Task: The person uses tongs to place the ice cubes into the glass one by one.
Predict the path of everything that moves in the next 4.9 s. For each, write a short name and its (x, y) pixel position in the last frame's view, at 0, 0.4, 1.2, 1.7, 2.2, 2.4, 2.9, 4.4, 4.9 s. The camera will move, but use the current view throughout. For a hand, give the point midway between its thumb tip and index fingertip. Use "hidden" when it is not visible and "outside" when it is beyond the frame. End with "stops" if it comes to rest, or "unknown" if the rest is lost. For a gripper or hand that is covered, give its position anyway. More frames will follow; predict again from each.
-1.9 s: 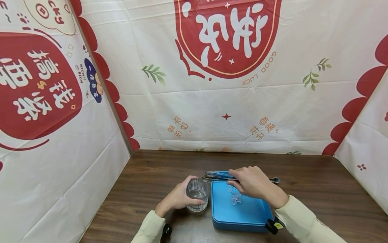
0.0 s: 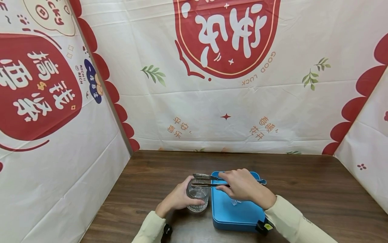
metal tongs: (216, 180) (218, 180) (227, 178) (234, 177) (241, 178) (244, 178) (246, 179) (245, 188) (244, 186)
right hand: (225, 186) (226, 182) (232, 181) (238, 179) (247, 180) (249, 180) (252, 182) (252, 193) (251, 192)

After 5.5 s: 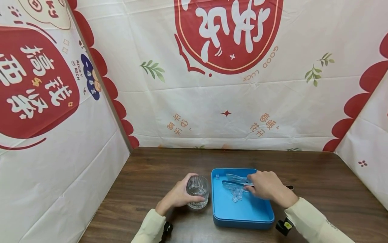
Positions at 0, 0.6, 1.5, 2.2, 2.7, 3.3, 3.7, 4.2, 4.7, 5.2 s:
metal tongs: (246, 182) (246, 183) (246, 185) (246, 182) (246, 180) (245, 177) (244, 176) (241, 175) (233, 175) (226, 177)
clear ice cube: (231, 185) (231, 185) (229, 185) (228, 181) (228, 178) (226, 173) (224, 172) (219, 172) (212, 173) (204, 175)
right hand: (253, 188) (254, 189) (254, 189) (255, 188) (254, 187) (253, 182) (253, 181) (250, 181) (243, 182) (236, 183)

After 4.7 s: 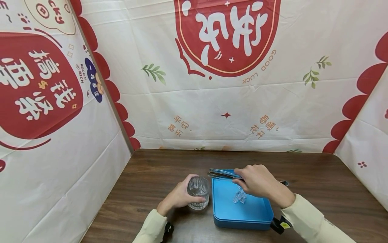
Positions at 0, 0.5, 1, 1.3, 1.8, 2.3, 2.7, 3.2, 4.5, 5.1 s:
metal tongs: (233, 175) (225, 177) (221, 178) (220, 179) (219, 180) (219, 180) (219, 181) (219, 181) (241, 176) (246, 178)
clear ice cube: (212, 173) (204, 175) (201, 176) (200, 177) (199, 179) (198, 179) (198, 179) (198, 180) hidden hidden
right hand: (243, 182) (235, 184) (232, 184) (231, 185) (230, 186) (229, 186) (229, 186) (229, 187) (245, 178) (252, 182)

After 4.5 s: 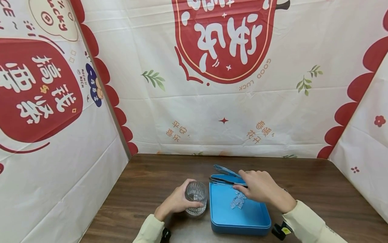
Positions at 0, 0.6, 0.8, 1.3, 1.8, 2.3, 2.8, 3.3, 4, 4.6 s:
metal tongs: (238, 180) (243, 182) (244, 184) (246, 187) (244, 188) (242, 188) (242, 189) (241, 188) stops
right hand: (242, 182) (248, 186) (250, 188) (252, 189) (251, 193) (249, 193) stops

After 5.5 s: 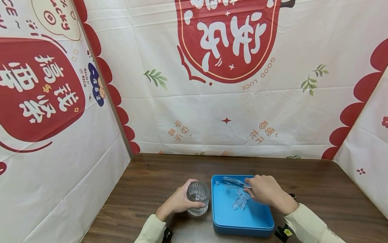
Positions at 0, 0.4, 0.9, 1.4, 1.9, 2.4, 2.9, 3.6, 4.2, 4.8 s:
metal tongs: (244, 184) (244, 183) (244, 182) (244, 182) (243, 179) (235, 178) (227, 179) (221, 184) (218, 186) (223, 183)
clear ice cube: (227, 181) (226, 179) (225, 178) (225, 178) (223, 175) (215, 174) (206, 177) (199, 180) (198, 183) hidden
right hand: (250, 188) (250, 187) (250, 186) (250, 186) (251, 185) (243, 181) (234, 185) (230, 190) (228, 192) (229, 187)

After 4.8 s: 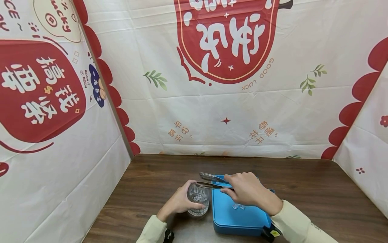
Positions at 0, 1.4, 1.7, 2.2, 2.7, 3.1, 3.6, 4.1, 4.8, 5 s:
metal tongs: (222, 183) (241, 183) (240, 183) (238, 185) stops
right hand: (229, 187) (247, 186) (246, 186) (244, 186) (243, 187) (243, 186) (242, 189) stops

